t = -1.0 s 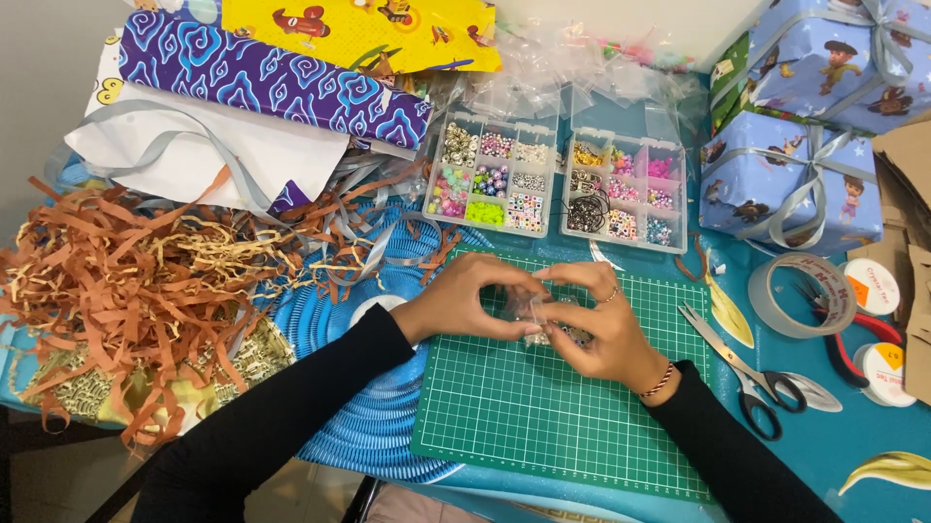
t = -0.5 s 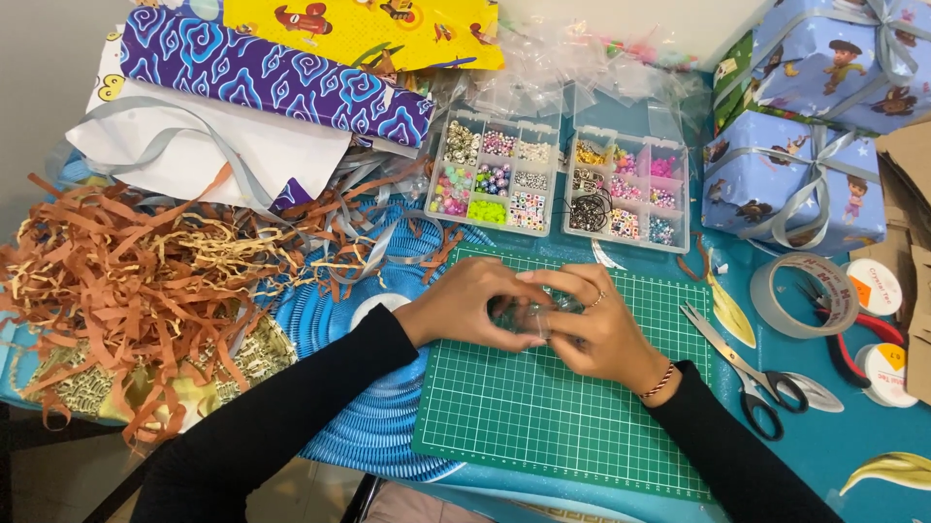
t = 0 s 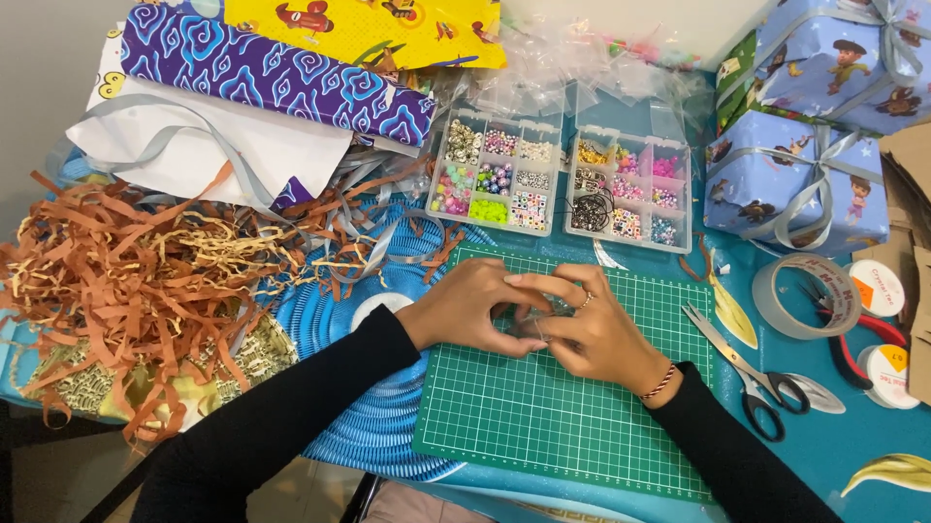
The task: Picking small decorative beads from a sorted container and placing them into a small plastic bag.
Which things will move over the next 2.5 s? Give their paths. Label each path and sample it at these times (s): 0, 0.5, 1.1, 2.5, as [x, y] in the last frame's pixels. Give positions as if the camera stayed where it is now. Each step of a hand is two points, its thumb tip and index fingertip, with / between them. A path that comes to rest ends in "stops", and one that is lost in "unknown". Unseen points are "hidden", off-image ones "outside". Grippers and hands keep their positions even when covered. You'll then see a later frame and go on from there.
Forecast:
small clear plastic bag: [529, 320] [531, 318] [528, 311] [528, 300]
left hand: [541, 349]/[547, 317] [542, 343]/[551, 311] [542, 330]/[546, 306] [544, 317]/[547, 288]
right hand: [540, 326]/[537, 335] [532, 338]/[529, 336] [532, 333]/[532, 325] [555, 308]/[536, 307]

